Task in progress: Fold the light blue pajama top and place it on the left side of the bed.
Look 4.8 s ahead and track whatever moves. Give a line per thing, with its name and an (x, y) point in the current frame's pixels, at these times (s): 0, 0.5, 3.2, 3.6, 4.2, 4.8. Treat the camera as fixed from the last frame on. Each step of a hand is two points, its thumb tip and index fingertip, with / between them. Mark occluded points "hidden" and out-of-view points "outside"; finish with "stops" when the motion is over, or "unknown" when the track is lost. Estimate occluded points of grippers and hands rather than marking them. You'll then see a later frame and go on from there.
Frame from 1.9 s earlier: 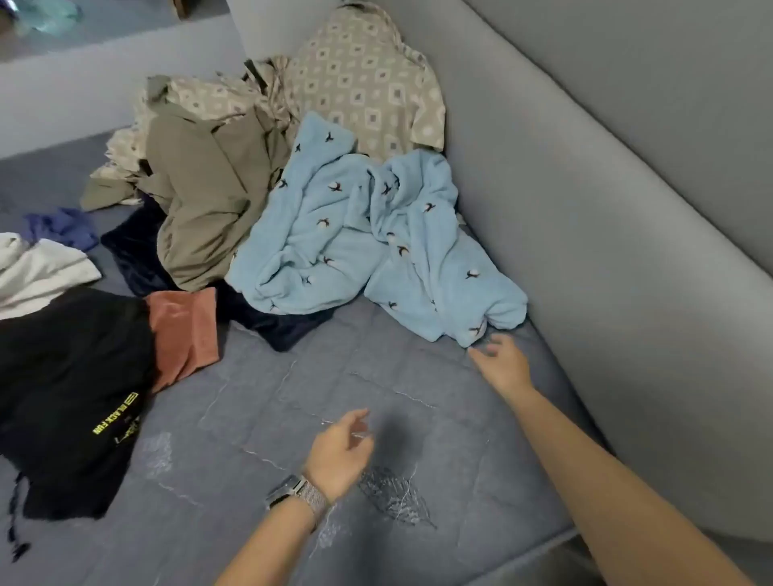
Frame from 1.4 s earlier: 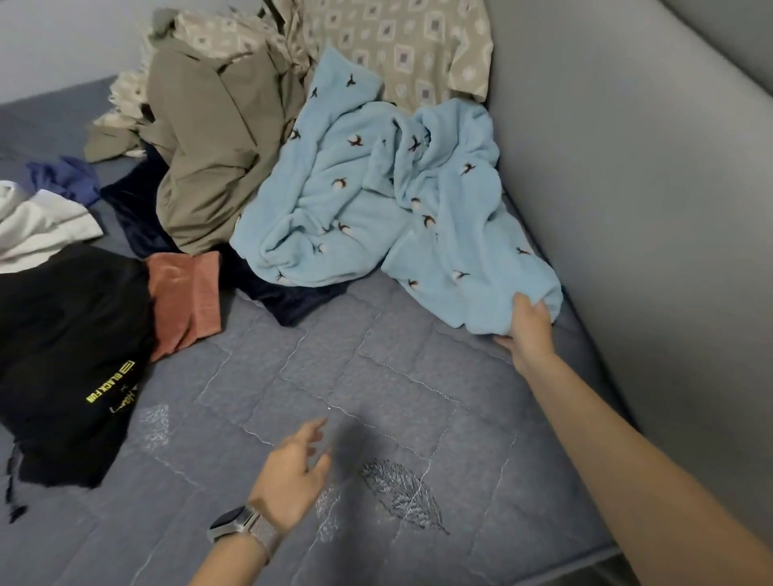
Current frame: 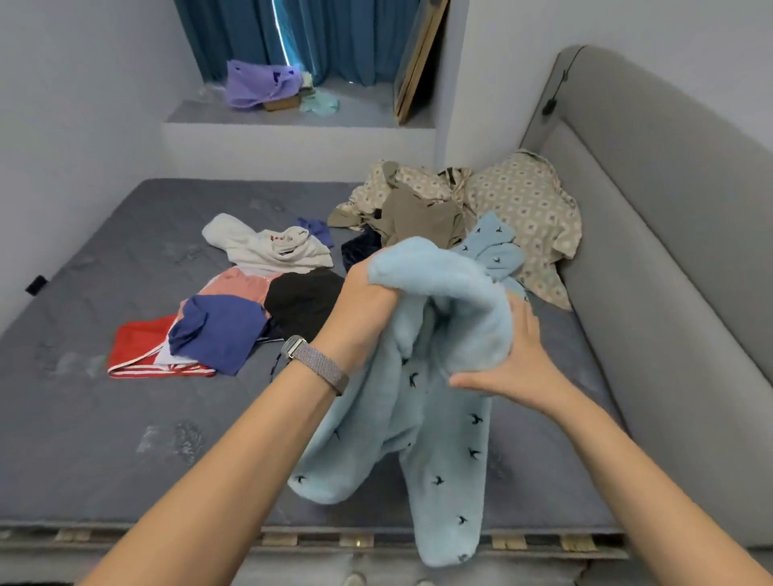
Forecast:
light blue fleece pajama top: (417, 369) (376, 341) hidden hidden (423, 400) (422, 408)
right hand: (446, 378)/(476, 291) (440, 374)/(434, 361) unknown

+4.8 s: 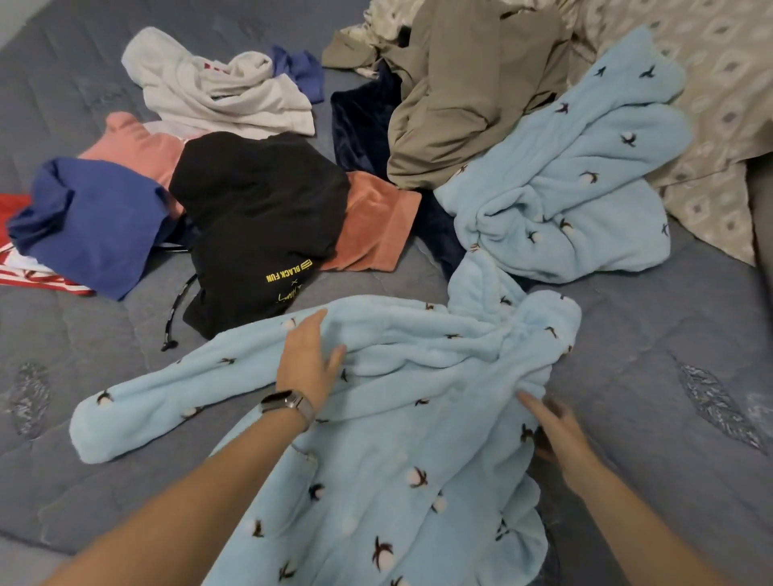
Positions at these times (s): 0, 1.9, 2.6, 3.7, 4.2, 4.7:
light blue fleece pajama top: (405, 429) (382, 412) (383, 394) (409, 387) (402, 401) (403, 412)
left hand: (344, 346)/(323, 311) (316, 552)/(280, 530) (443, 358)/(386, 337) (477, 563)/(448, 492) outside outside
right hand: (513, 390)/(530, 396) (490, 529)/(536, 519) (479, 364)/(476, 397) (477, 429)/(479, 416) (463, 473)/(492, 462) outside/(463, 539)

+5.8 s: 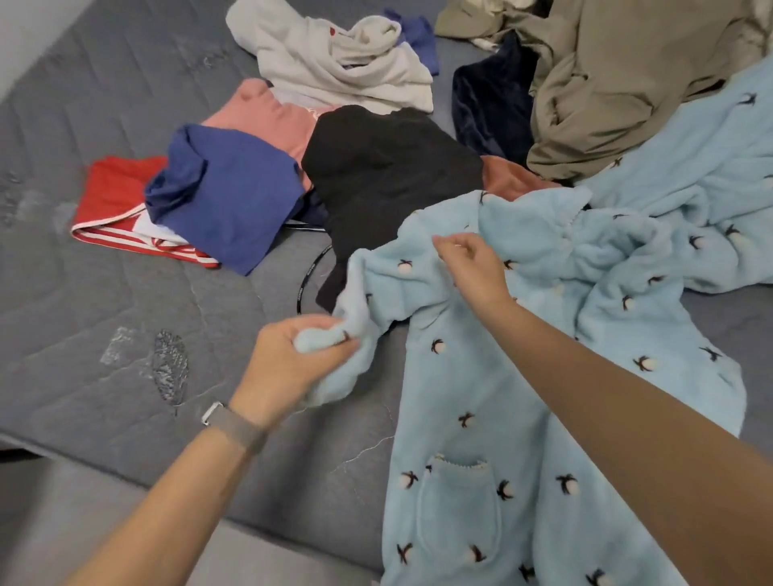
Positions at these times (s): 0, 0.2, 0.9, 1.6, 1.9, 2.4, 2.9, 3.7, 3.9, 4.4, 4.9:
light blue fleece pajama top: (531, 393) hidden hidden (564, 408) (561, 406) (571, 377) (567, 393) (583, 467) (571, 472) (563, 464) (534, 458)

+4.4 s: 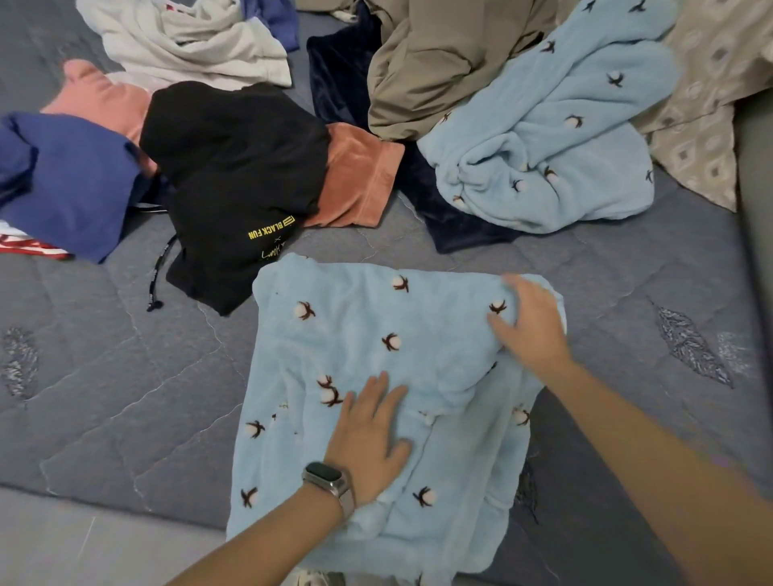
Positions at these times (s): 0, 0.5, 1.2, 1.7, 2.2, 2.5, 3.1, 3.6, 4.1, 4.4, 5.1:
light blue fleece pajama top: (393, 405) (379, 405) (277, 393) (275, 403) (285, 398) (282, 390) (394, 413) (409, 390) (398, 415) (391, 425) (395, 431)
left hand: (411, 436)/(406, 379) (493, 436)/(425, 382) (217, 385)/(244, 388) (231, 453)/(214, 400) (247, 364)/(242, 366) (287, 340)/(294, 317) (305, 339)/(246, 340) (321, 343)/(319, 312) (274, 390)/(283, 369) (241, 381)/(271, 370) (324, 361)/(291, 331)
right hand: (485, 314)/(505, 279) (474, 330)/(499, 337) (212, 337)/(221, 301) (238, 330)/(223, 342) (243, 348)/(266, 337) (246, 316)/(291, 293) (482, 371)/(492, 359) (479, 329)/(490, 310) (519, 409)/(503, 399) (547, 416)/(514, 414) (436, 386)/(447, 354)

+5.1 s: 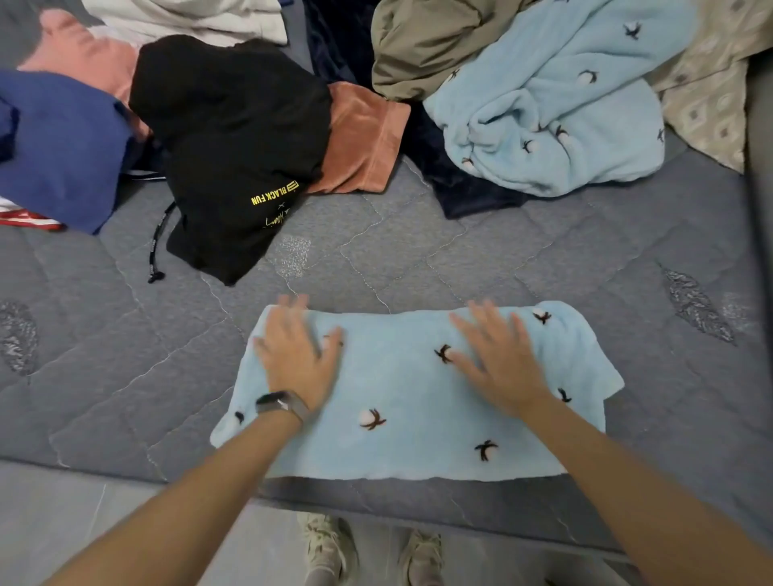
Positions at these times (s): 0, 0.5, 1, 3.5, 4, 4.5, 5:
light blue fleece pajama top: (411, 393) (414, 382) (428, 348) outside outside outside outside
left hand: (338, 325)/(302, 296) (286, 312)/(301, 319) (323, 307)/(275, 275) outside outside outside outside
right hand: (452, 347)/(460, 317) (535, 313)/(546, 305) (483, 310)/(541, 267) outside outside outside outside

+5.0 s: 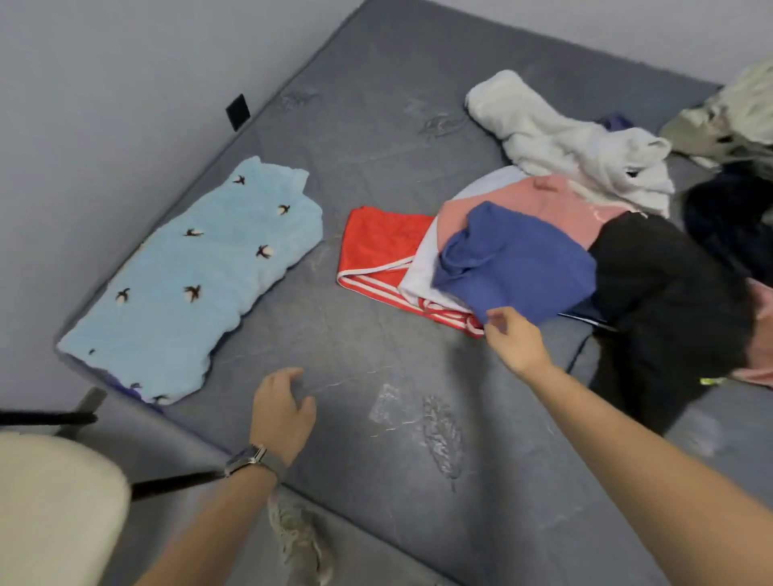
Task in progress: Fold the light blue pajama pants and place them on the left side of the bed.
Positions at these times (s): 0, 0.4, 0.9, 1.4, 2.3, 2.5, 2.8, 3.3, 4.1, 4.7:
left hand: (305, 401)/(298, 374) (602, 482)/(597, 425) outside outside outside outside outside unknown
right hand: (488, 327)/(490, 317) outside outside outside outside outside unknown

